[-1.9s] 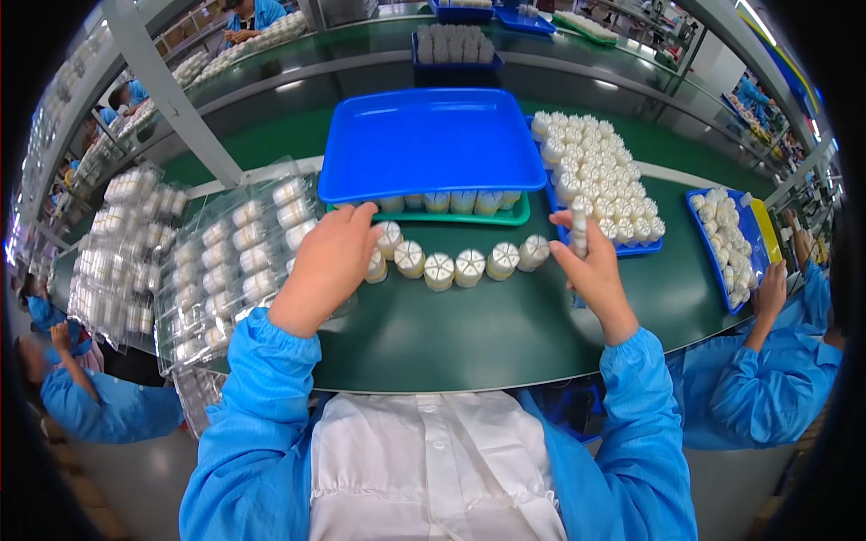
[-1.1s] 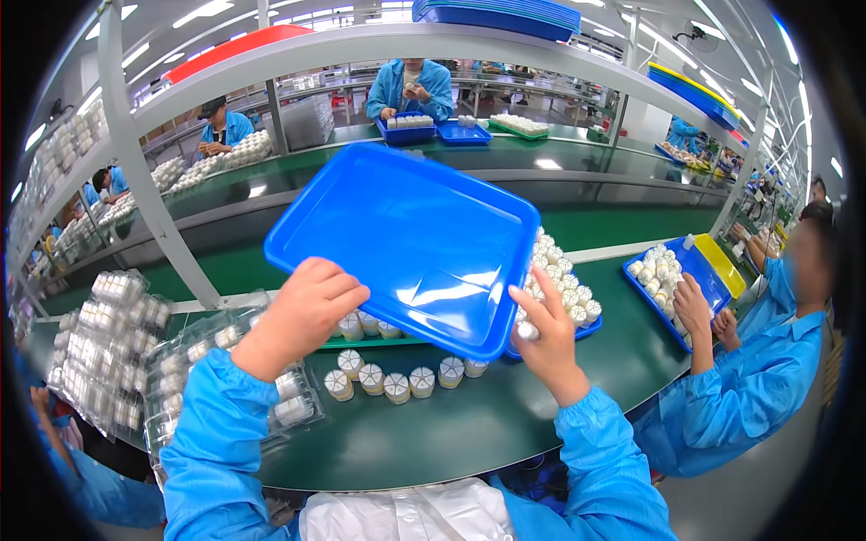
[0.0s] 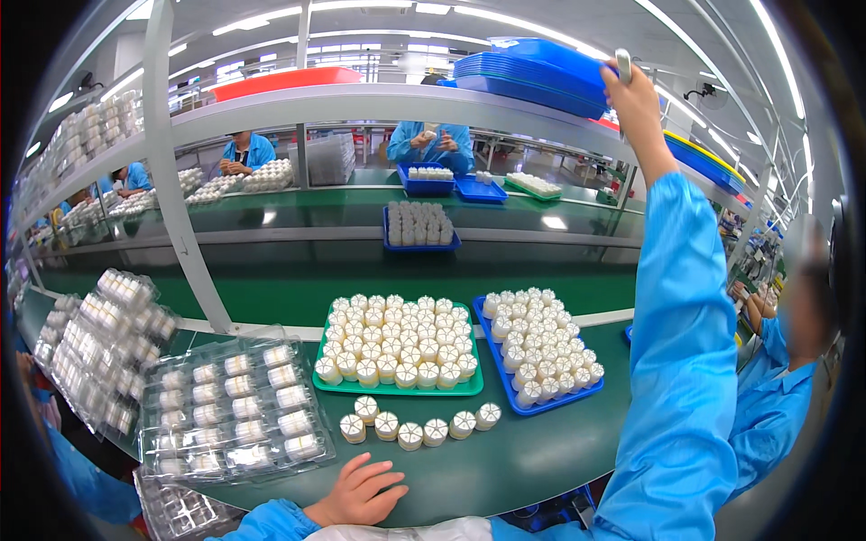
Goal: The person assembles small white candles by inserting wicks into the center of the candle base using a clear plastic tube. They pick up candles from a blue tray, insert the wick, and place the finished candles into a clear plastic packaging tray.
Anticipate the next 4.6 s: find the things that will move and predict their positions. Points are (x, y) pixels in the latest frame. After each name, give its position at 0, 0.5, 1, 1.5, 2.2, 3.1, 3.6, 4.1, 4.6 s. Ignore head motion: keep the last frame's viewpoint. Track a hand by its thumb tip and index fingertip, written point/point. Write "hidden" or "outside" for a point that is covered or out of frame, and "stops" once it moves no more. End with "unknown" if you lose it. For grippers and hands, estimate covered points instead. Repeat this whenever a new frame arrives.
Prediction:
empty blue plastic tray: (548, 62) (524, 66) (531, 62) (539, 58) hidden hidden hidden hidden hidden
clear tube-handled tool: (624, 74) (581, 54) (586, 48) (592, 42) (599, 150) (585, 427) (627, 405) (555, 306) (492, 325)
blue tray of white candles: (539, 348) (539, 348) (539, 348) (539, 348) (539, 348) (530, 358) (559, 359) (437, 298) (389, 331)
left hand: (393, 494)/(404, 493) (396, 491)/(404, 488) (398, 487)/(405, 486) (394, 487)/(398, 486) (385, 489)/(393, 490) (509, 267)/(493, 285) (524, 297)/(521, 303) (365, 266)/(371, 270) (304, 324)/(311, 330)
right hand: (603, 69)/(603, 63) (576, 70)/(563, 60) (586, 49)/(586, 56) (591, 54)/(592, 56) (576, 150)/(573, 147) (575, 401)/(568, 403) (623, 384)/(618, 387) (539, 294)/(535, 296) (468, 315)/(467, 318)

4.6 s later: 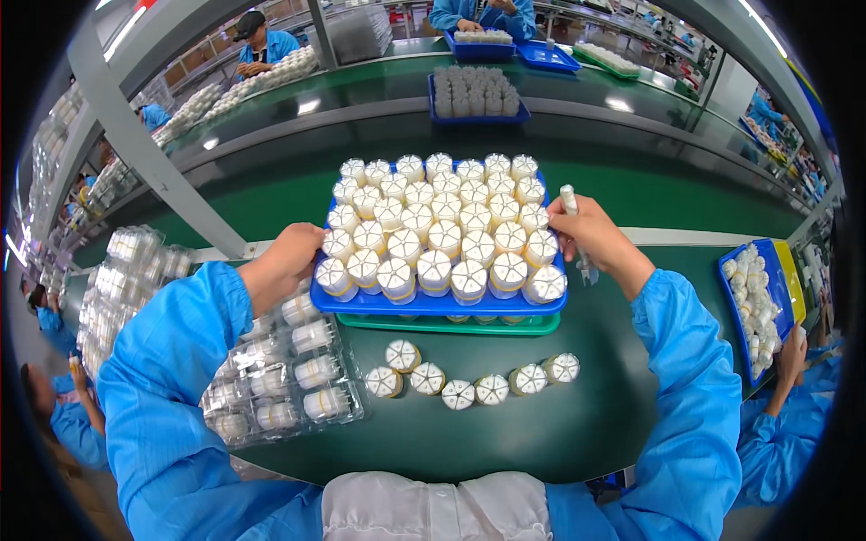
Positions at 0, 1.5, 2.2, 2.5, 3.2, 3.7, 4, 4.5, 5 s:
clear tube-handled tool: (576, 233) (614, 185) (715, 349) (696, 386) (740, 218) (591, 217) (612, 224) (631, 338) (663, 357)
blue tray of white candles: (438, 233) (428, 295) stops
blue tray of white candles: (476, 96) (547, 147) (639, 283) (640, 287) (610, 182) (435, 212) (436, 210) (481, 275) (481, 275)
white candle bundle with yellow band: (383, 383) (383, 383) (383, 383) (383, 383) (383, 383) (383, 383) (383, 383) (383, 383) (392, 404)
left hand: (328, 233)/(338, 239) (217, 254)/(233, 257) (583, 142)/(570, 149) (592, 202)/(578, 206) (498, 108)/(493, 118) (300, 213)/(308, 209) (289, 203)/(302, 201) (361, 436)/(354, 400) (403, 418)/(397, 391)
right hand: (546, 216)/(544, 218) (604, 182)/(593, 169) (705, 353)/(708, 340) (692, 356)/(688, 351) (725, 221)/(712, 210) (561, 188)/(571, 206) (587, 186)/(590, 205) (622, 308)/(615, 324) (624, 342)/(620, 349)

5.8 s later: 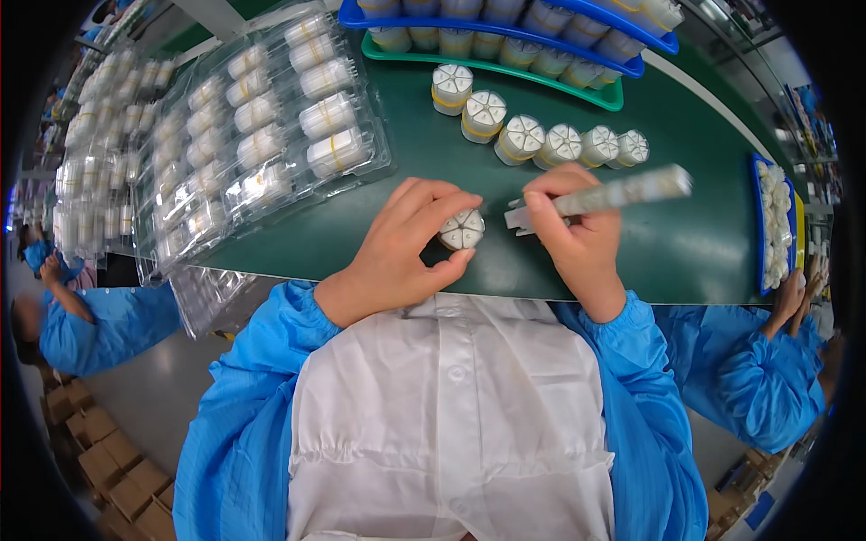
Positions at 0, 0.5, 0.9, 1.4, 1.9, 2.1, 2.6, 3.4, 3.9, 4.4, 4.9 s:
clear tube-handled tool: (598, 199) (563, 220) (565, 229) (556, 242) (556, 231) (571, 235) (568, 226) (582, 239) (562, 243) (575, 233) (590, 214)
white candle bundle with yellow band: (461, 229) (461, 228) (461, 231) (463, 226) (463, 225) (461, 225) (464, 222) (452, 224) (375, 184) (296, 148) (296, 148)
white candle bundle with yellow band: (452, 88) (452, 88) (452, 88) (452, 88) (452, 88) (452, 88) (452, 88) (452, 88) (452, 88) (451, 80) (480, 216)
left hand: (461, 251)/(473, 201) (463, 255)/(470, 193) (464, 249)/(463, 202) (465, 244)/(461, 193) (462, 244)/(459, 187) (465, 247)/(459, 188) (462, 246)/(460, 185) (452, 250)/(446, 188) (320, 149)/(315, 99) (451, 110)/(450, 55) (480, 237)/(485, 187)
right hand: (517, 201)/(525, 197) (489, 202)/(502, 205) (486, 211)/(498, 212) (482, 210)/(491, 211) (483, 208)/(492, 208) (490, 206)/(499, 206) (489, 205)/(498, 205) (511, 212)/(517, 209) (498, 216)/(506, 217) (509, 202)/(517, 207) (517, 191)/(526, 196)

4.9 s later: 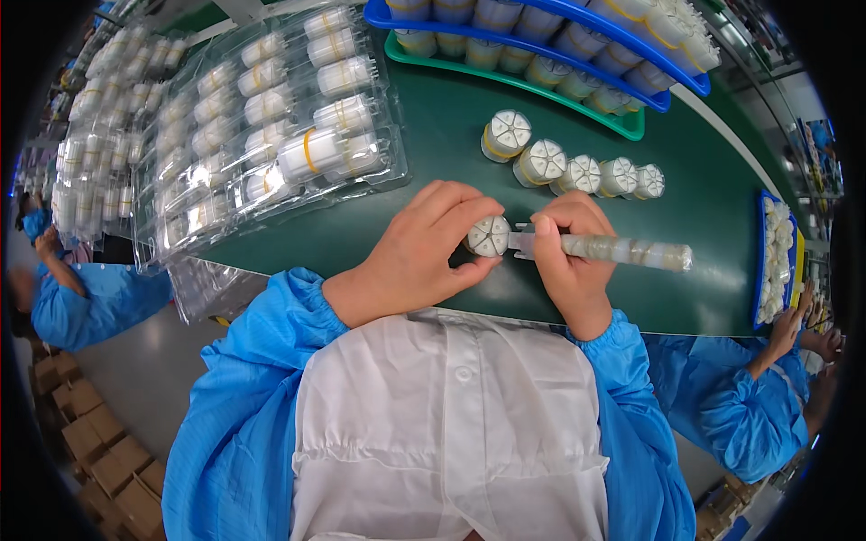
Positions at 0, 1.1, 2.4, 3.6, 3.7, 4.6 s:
clear tube-handled tool: (601, 249) (578, 260) (597, 257) (586, 271) (589, 271) (586, 259)
white candle bundle with yellow band: (490, 237) (489, 242) (490, 240) (306, 105) stops
white candle bundle with yellow band: (506, 135) (506, 135) (506, 135) (506, 135) (515, 129) (491, 239)
left hand: (488, 258)/(499, 211) (483, 261)/(494, 212) (479, 265)/(498, 211) (505, 157)/(517, 100) (510, 158)/(514, 105) (491, 265)/(495, 211)
right hand: (531, 218)/(539, 224) (514, 224)/(523, 227) (528, 219)/(536, 222) (524, 228)/(532, 230) stops

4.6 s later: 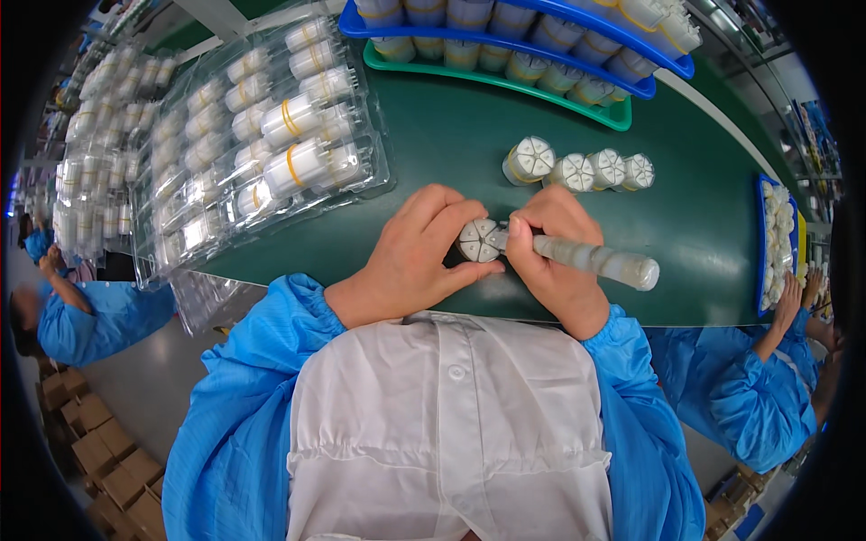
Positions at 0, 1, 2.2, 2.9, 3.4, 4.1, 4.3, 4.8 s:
clear tube-handled tool: (575, 254) (577, 256) (579, 247) (574, 275) (614, 256) (589, 253) stops
white candle bundle with yellow band: (479, 239) (480, 243) (480, 240) (283, 79) stops
white candle bundle with yellow band: (529, 160) (529, 160) (529, 160) (529, 160) (491, 222) (488, 234) stops
left hand: (482, 265)/(481, 211) (475, 265)/(491, 211) (471, 271)/(485, 214) (362, 91)/(373, 31) (493, 245)/(510, 175) (486, 262)/(499, 206) (483, 253)/(495, 199) (485, 259)/(496, 194)
right hand: (508, 222)/(518, 227) (509, 222)/(518, 227) (514, 219)/(520, 219) (510, 229)/(519, 230) (545, 211)/(551, 213) (525, 216)/(535, 221) stops

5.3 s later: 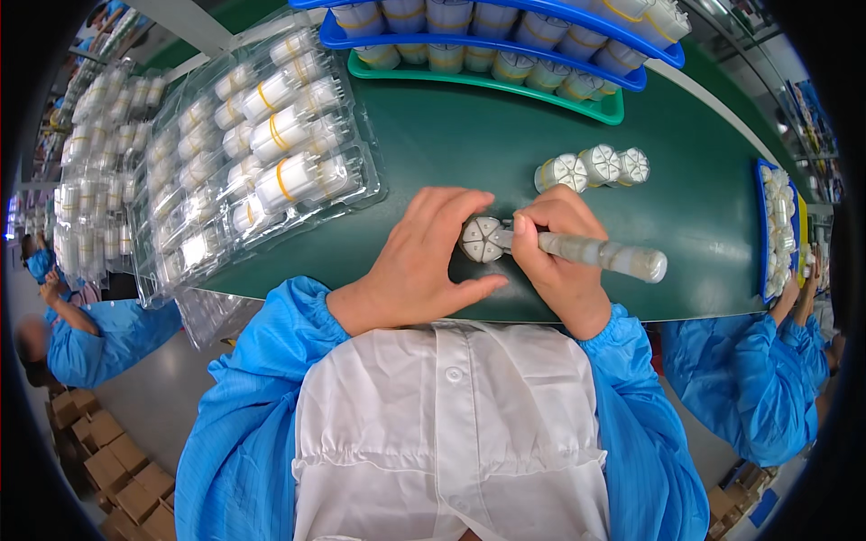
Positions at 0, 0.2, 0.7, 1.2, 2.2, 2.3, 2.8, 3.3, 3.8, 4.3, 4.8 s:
clear tube-handled tool: (579, 249) (594, 261) (585, 264) (570, 276) (620, 224) (617, 223) (606, 216) (599, 230) (600, 231) (606, 230) (610, 228)
white candle bundle with yellow band: (483, 239) (482, 236) (482, 238) (268, 53) (272, 60) stops
white candle bundle with yellow band: (562, 174) (562, 174) (562, 174) (562, 174) (510, 224) (510, 224) (505, 221) (508, 223) (511, 221) stops
left hand: (473, 262)/(487, 196) (470, 260)/(484, 196) (473, 267)/(484, 213) (263, 60)/(268, 21) (509, 252)/(515, 200) (510, 252)/(516, 201) (504, 244)/(513, 187) (498, 244)/(509, 179) (501, 248)/(517, 178) (498, 248)/(519, 184) (502, 252)/(521, 184)
right hand: (512, 219)/(522, 224) (519, 218)/(527, 225) (516, 221)/(524, 221) (513, 233)/(519, 235) (549, 198)/(558, 206) (547, 198)/(556, 206) (536, 198)/(548, 206) (534, 200)/(542, 205) (535, 200)/(544, 206) (541, 202)/(549, 208) (546, 200)/(554, 208)

